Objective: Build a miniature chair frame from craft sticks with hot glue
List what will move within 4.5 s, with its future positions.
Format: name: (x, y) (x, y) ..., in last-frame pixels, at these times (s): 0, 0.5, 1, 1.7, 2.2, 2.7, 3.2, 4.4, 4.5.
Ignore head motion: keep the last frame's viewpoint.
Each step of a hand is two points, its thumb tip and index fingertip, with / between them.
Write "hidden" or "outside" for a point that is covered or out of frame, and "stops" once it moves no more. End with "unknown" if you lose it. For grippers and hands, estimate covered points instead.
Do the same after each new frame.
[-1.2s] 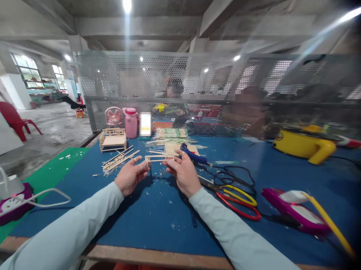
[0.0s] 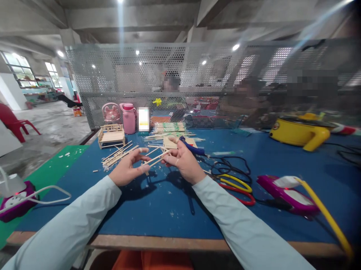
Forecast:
rectangular wooden stick frame: (155, 155) (157, 158) (154, 154) (151, 161) (151, 162) (150, 162) (150, 162) (154, 162) (153, 162)
left hand: (150, 166)/(149, 153) (157, 170)/(160, 166) (158, 175)/(156, 174) (155, 167)/(158, 159) (155, 167)/(157, 161) stops
right hand: (162, 156)/(167, 139) (163, 151)/(170, 137) (156, 161)/(154, 140) (156, 167)/(154, 145) (156, 168)/(157, 144) (157, 168)/(157, 143) (156, 168)/(155, 152) (156, 172)/(153, 170) (156, 172)/(153, 171)

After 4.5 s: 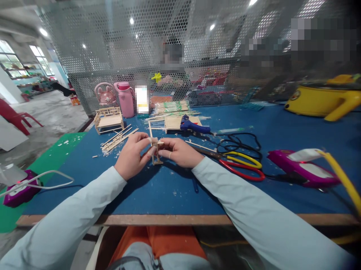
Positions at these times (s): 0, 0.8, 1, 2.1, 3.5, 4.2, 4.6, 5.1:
left hand: (154, 148)/(156, 142) (155, 150)/(158, 148) (155, 150)/(157, 150) (156, 153)/(157, 154) (161, 156)/(161, 146) (158, 153)/(153, 138) (158, 153)/(154, 140) (158, 154)/(158, 142)
right hand: (157, 153)/(154, 152) (156, 152)/(154, 150) (156, 152)/(154, 151) (160, 138)/(160, 137) (160, 136)/(157, 133) stops

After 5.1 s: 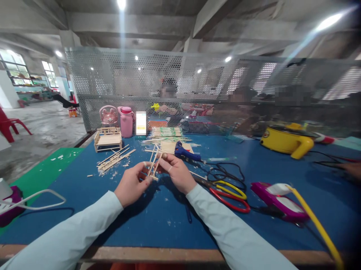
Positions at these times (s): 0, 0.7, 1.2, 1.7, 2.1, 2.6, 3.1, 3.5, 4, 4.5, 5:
rectangular wooden stick frame: (154, 162) (154, 162) (144, 147) (148, 164) (146, 161) stops
short wooden stick: (157, 164) (157, 163) (172, 158) (176, 156) (156, 169) (152, 176) (152, 171) (152, 172) (155, 171) (155, 178) (155, 179)
scissors with red and yellow handles: (218, 191) (218, 191) (218, 191) (218, 191) (218, 191) (218, 191) (211, 187) (215, 190) (180, 191) (178, 193) (178, 194)
left hand: (153, 178)/(154, 166) (152, 177)/(154, 167) (139, 166)/(144, 160) (133, 171)/(139, 170) (146, 173)/(149, 161) (155, 179)/(155, 173) (149, 183)/(154, 178) (156, 170)/(158, 175) (159, 173)/(161, 176) (159, 178)/(160, 187) (159, 181)/(159, 192)
right hand: (158, 159)/(155, 158) (158, 160)/(155, 158) (175, 153)/(175, 154) (178, 148)/(179, 150) (157, 164)/(158, 166) (179, 190)/(194, 200) (230, 194)/(216, 183) (213, 203)/(208, 188) (168, 193)/(170, 183) (168, 198)/(166, 184) (173, 198)/(165, 185)

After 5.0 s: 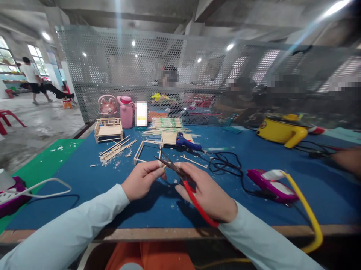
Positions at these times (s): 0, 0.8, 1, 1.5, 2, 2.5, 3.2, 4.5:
short wooden stick: (161, 168) (161, 164) (158, 159) (164, 172) (158, 155) (164, 149) (170, 159) (156, 160)
scissors with red and yellow handles: (186, 181) (191, 173) (218, 177) (210, 176) (218, 179) stops
left hand: (165, 169)/(165, 180) (164, 166)/(169, 166) (160, 165)/(164, 157) (159, 173)/(163, 164) (139, 147)/(142, 145) (145, 159)/(143, 163) (153, 167)/(153, 169) (152, 169)/(153, 169)
right hand: (178, 185)/(170, 173) (184, 176)/(184, 168) (212, 182)/(213, 175) (207, 173)/(198, 168) (165, 155)/(162, 156) (172, 152)/(170, 148) (169, 160)/(170, 152) (155, 161)/(155, 158)

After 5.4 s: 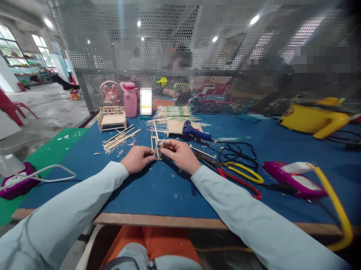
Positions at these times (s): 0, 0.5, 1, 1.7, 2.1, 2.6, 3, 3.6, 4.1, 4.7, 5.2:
rectangular wooden stick frame: (156, 140) (157, 140) (157, 139) (158, 141) (158, 141) (162, 142) (162, 142) (150, 129) (146, 136) (142, 137) (142, 137)
short wooden stick: (160, 148) (160, 148) (160, 147) hidden hidden hidden hidden (180, 134) (173, 145) (169, 151) (168, 150)
left hand: (157, 157)/(157, 159) (157, 157)/(159, 159) (154, 159)/(156, 159) (156, 133)/(155, 143) (166, 136)/(162, 148) (165, 135)/(159, 148) (161, 139)/(162, 146) (148, 125)/(150, 129) (157, 149)/(153, 142) (171, 164)/(174, 158) (167, 152)/(173, 156)
right hand: (159, 150)/(159, 148) (159, 150)/(159, 148) (160, 150)/(159, 149) (159, 151)/(159, 149) (159, 153)/(159, 151) (160, 152)/(158, 150) (159, 152)/(159, 150) (180, 132)/(181, 131) (169, 146)/(171, 144) (182, 160)/(186, 160) (226, 172)/(219, 159)

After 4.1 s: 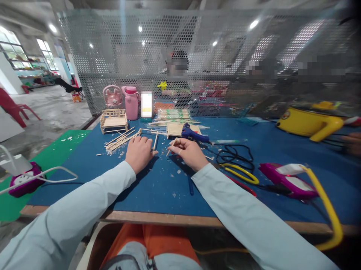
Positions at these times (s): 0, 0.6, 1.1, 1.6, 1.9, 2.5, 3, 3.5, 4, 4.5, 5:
short wooden stick: (171, 147) (168, 153) (166, 152) (167, 151) (163, 145) (162, 144) (163, 144) stops
scissors with red and yellow handles: (227, 171) (227, 171) (218, 169) (197, 164) (176, 159) (173, 160) (176, 161) (174, 162) (177, 161) (173, 159) (174, 159)
left hand: (156, 151)/(153, 144) (170, 165)/(173, 159) (166, 154)/(171, 157) (168, 151)/(168, 158) (164, 145)/(166, 150) (162, 145)/(167, 147) (162, 146)/(169, 144) (162, 149)/(168, 147) (165, 150)/(171, 148) (164, 144)/(161, 159) (165, 147)/(169, 153)
right hand: (168, 148)/(170, 146) (180, 162)/(184, 162) (223, 174)/(217, 161) unknown

